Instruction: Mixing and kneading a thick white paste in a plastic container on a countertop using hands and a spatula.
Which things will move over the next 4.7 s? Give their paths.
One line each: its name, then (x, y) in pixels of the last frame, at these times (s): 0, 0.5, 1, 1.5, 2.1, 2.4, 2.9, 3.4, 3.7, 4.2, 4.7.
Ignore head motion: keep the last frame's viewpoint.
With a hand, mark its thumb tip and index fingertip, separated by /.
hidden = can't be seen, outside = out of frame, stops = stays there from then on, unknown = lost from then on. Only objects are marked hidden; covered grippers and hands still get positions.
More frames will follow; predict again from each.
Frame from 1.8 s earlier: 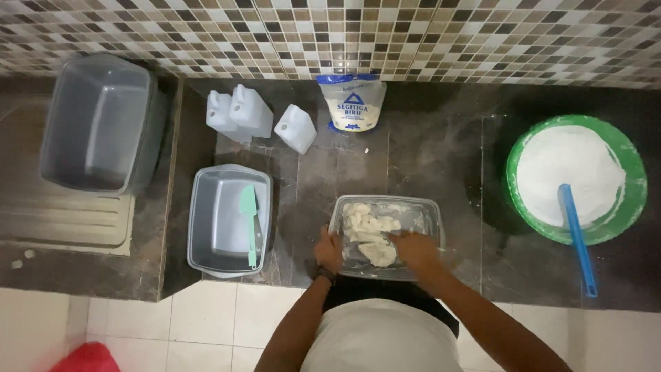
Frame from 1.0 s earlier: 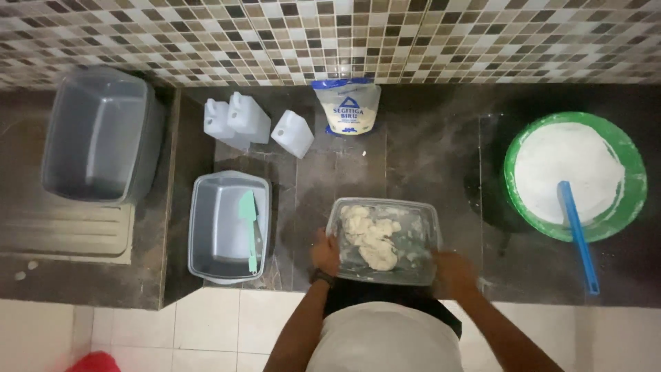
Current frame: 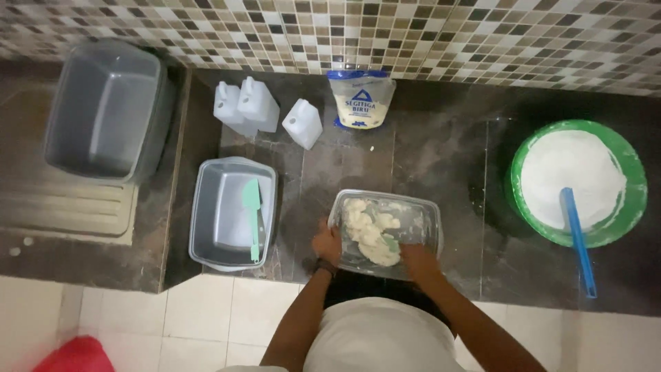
clear plastic mixing container: (386, 235) (387, 234) (386, 233) (387, 232) (387, 231) (385, 228) (386, 228) (388, 223) (390, 220) stops
mint green spatula: (401, 248) (376, 215) (402, 248) (381, 214) (398, 254) (447, 256) (434, 256) (399, 243) (391, 227) (421, 202) (392, 197)
lump of white dough: (372, 231) (369, 235) (372, 230) (369, 231) (376, 230) (379, 230) (375, 229) (368, 217) (367, 210) (371, 209) (368, 215)
left hand: (333, 226)/(325, 223) (334, 226)/(329, 221) (333, 226)/(326, 221) (333, 228)/(328, 223) (333, 224)/(331, 228) (332, 227)/(328, 224) (333, 227)/(326, 224) (335, 224)/(332, 230) (338, 220)/(339, 235) (340, 221)/(330, 214) (340, 216)/(335, 210)
right hand: (403, 247)/(403, 249) (374, 220)/(376, 224) (401, 255)/(400, 251) (381, 213)/(384, 212) (406, 265)/(402, 248) (438, 257)/(440, 259) (426, 262)/(429, 264) (393, 246)/(382, 239) (388, 229)/(377, 221) (407, 196)/(409, 204) (381, 197)/(383, 202)

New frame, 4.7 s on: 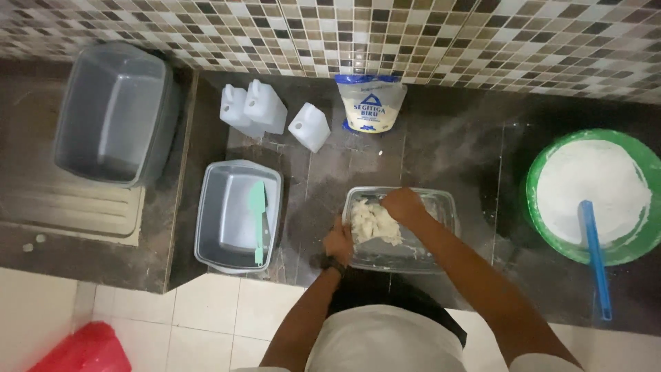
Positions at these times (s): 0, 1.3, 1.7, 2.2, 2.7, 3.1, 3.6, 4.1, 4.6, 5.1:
clear plastic mixing container: (401, 229) (395, 232) (396, 245) (391, 246) (397, 237) (382, 234) stops
mint green spatula: (399, 205) (445, 223) (413, 233) (391, 250) (410, 249) (457, 243) (407, 257) (427, 240) (396, 219) (430, 236)
lump of white dough: (374, 222) (379, 241) (367, 248) (359, 253) (370, 252) (412, 235) (375, 242) (376, 236) (369, 230) (368, 239)
left hand: (344, 223)/(339, 217) (340, 241)/(335, 226) (338, 236)/(338, 222) (333, 238)/(337, 235) (338, 238)/(338, 232) (324, 241)/(324, 233) (333, 238)/(335, 234) stops
right hand: (387, 205)/(389, 210) (434, 216)/(433, 218) (395, 236)/(397, 235) (379, 252)/(381, 248) (405, 249)/(404, 248) (451, 243)/(449, 245) (406, 267)/(408, 264) (424, 233)/(427, 241) (397, 222)/(398, 230) (424, 230)/(426, 241)

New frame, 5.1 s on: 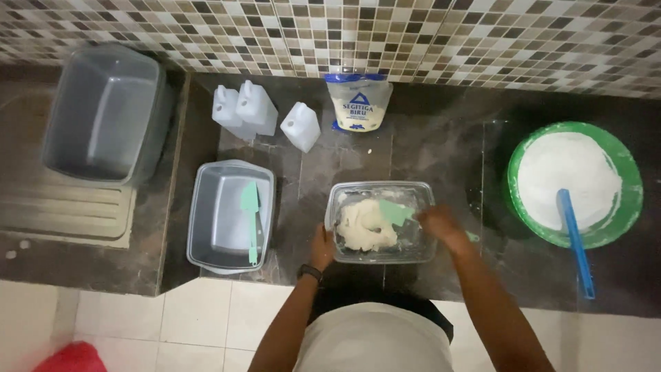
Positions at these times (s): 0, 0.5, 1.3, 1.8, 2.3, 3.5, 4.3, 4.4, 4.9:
mint green spatula: (426, 222) (396, 204) (384, 217) (375, 211) (379, 238) (414, 233) (420, 220) (419, 220) (413, 236)
left hand: (329, 232)/(332, 227) (330, 227)/(331, 221) (332, 227)/(329, 222) (332, 228)/(328, 222) (330, 231)/(331, 225) (366, 267)/(380, 253) (384, 261)/(390, 248) (398, 269)/(406, 254) (347, 235)/(334, 219)
right hand: (419, 216)/(422, 227) (396, 204)/(399, 209) (375, 211)/(386, 220) (376, 214)/(380, 220) (376, 231)/(382, 236) (416, 234)/(418, 239) (415, 221)/(425, 232) (418, 220)/(422, 223) (409, 240)/(412, 245)

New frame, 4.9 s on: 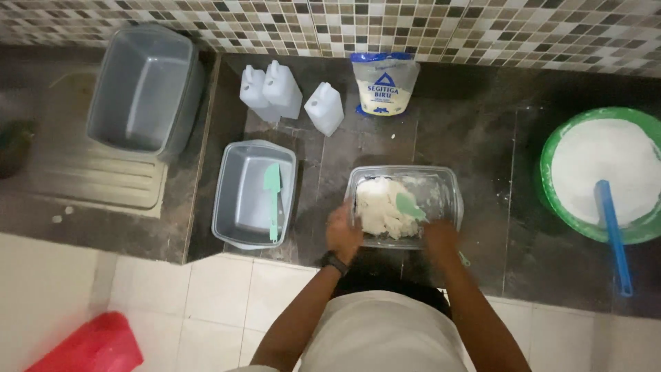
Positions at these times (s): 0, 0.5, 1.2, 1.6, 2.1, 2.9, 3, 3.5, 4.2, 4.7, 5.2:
clear plastic mixing container: (404, 207) (404, 207) (404, 207) (404, 207) (403, 207) (406, 210) (403, 211) (419, 228) (412, 222) (409, 220) (407, 214)
mint green spatula: (430, 225) (432, 230) (430, 210) (434, 210) (434, 199) (399, 213) (399, 216) (435, 237) (435, 220) (418, 215) (435, 227)
lump of white dough: (385, 208) (385, 208) (385, 208) (385, 208) (385, 208) (382, 213) (380, 213) (397, 219) (392, 225) stops
left hand: (362, 217)/(350, 200) (374, 263)/(381, 258) (402, 259)/(395, 269) (363, 213)/(368, 192) (369, 247)/(344, 204) (373, 248)/(345, 206) (373, 244)/(345, 208) (375, 242)/(354, 218) (378, 249)/(354, 213) (373, 251)/(344, 216) (380, 246)/(350, 219)
right hand: (426, 229)/(429, 234) (419, 230)/(423, 239) (426, 213)/(430, 210) (432, 214)/(436, 218) (427, 196)/(434, 208) (393, 211)/(399, 208) (396, 211)/(401, 211) (436, 226)/(440, 243) (435, 218)/(439, 223) (402, 212)/(411, 218) (432, 219)/(433, 220)

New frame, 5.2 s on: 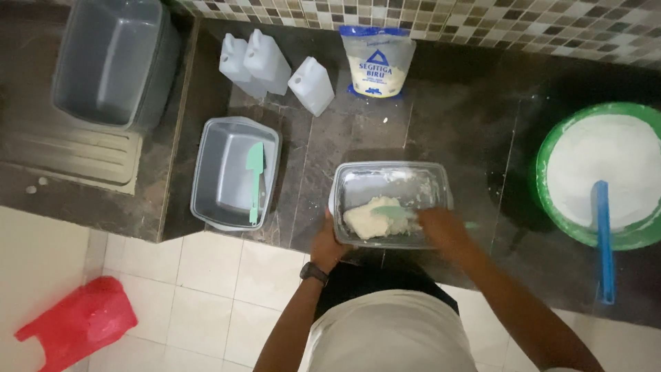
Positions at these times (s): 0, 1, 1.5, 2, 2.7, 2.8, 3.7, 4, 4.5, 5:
clear plastic mixing container: (391, 205) (390, 205) (388, 203) (393, 200) (439, 193) (443, 193) (447, 192) (467, 196) (450, 190) (451, 191)
mint green spatula: (421, 218) (376, 198) (391, 219) (503, 224) stops
blue-handled spatula: (604, 231) (604, 231) (604, 231) (604, 231) (620, 232) (611, 234) (603, 244) (626, 257) (530, 241) (513, 243)
lump of white dough: (375, 218) (367, 217) (368, 211) (433, 203) stops
left hand: (357, 239)/(329, 208) (349, 238)/(322, 205) (352, 237)/(321, 202) (362, 242)/(332, 196) (409, 238)/(382, 190) (416, 237)/(391, 190) (422, 232)/(401, 218) (440, 216)/(429, 220) (422, 231)/(392, 184) (420, 234)/(388, 185)
right hand: (414, 214)/(416, 214) (380, 192)/(382, 199) (389, 217)/(396, 225) (537, 238)/(545, 231) (637, 274)/(627, 274) (631, 275)/(621, 280) (616, 304)/(611, 298) (644, 323)/(629, 323) (571, 314)/(570, 299) (560, 309)/(555, 294)

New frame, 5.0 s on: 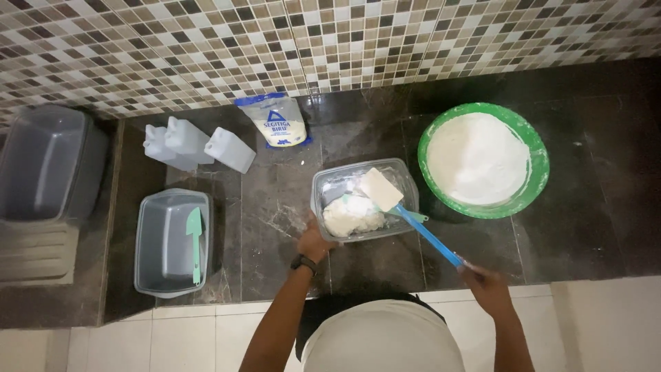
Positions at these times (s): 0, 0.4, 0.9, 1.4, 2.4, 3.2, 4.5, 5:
clear plastic mixing container: (365, 200) (364, 200) (365, 200) (362, 198) (334, 210) (330, 208) (336, 207) (336, 206)
mint green spatula: (390, 211) (390, 211) (390, 211) (390, 211) (343, 222) (356, 187) (352, 220) (349, 227)
blue-handled spatula: (419, 227) (417, 229) (433, 214) (494, 205) (490, 211) stops
lump of white dough: (352, 215) (352, 215) (352, 215) (352, 215) (324, 223) stops
left hand: (343, 242)/(306, 208) (343, 242)/(308, 209) (342, 239)/(306, 208) (333, 232)/(318, 229) (309, 242)/(283, 220) (292, 234)/(282, 218) stops
right hand: (461, 269)/(460, 260) (462, 267)/(458, 255) (475, 262)/(471, 255) (516, 247)/(513, 259) (353, 223)/(359, 229) (356, 189)/(355, 194) (357, 219)/(366, 229) (346, 225)/(350, 229)

